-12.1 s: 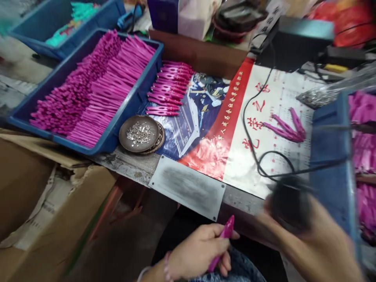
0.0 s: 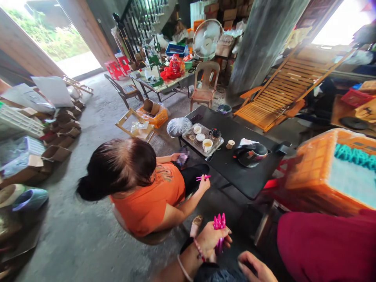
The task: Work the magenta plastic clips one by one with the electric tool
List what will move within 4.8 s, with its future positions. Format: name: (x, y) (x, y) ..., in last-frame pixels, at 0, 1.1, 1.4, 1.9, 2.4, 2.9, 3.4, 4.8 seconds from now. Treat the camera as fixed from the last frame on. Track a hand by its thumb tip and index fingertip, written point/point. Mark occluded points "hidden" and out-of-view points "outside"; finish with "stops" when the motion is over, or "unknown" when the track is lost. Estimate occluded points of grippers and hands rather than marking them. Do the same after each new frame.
small bunch of magenta plastic clips: (219, 230) (207, 202) (205, 199) (207, 200) (209, 200) (207, 201) (221, 218) (216, 217)
left hand: (227, 225)/(230, 232) (207, 193)/(211, 193) (204, 190)/(208, 189) unknown

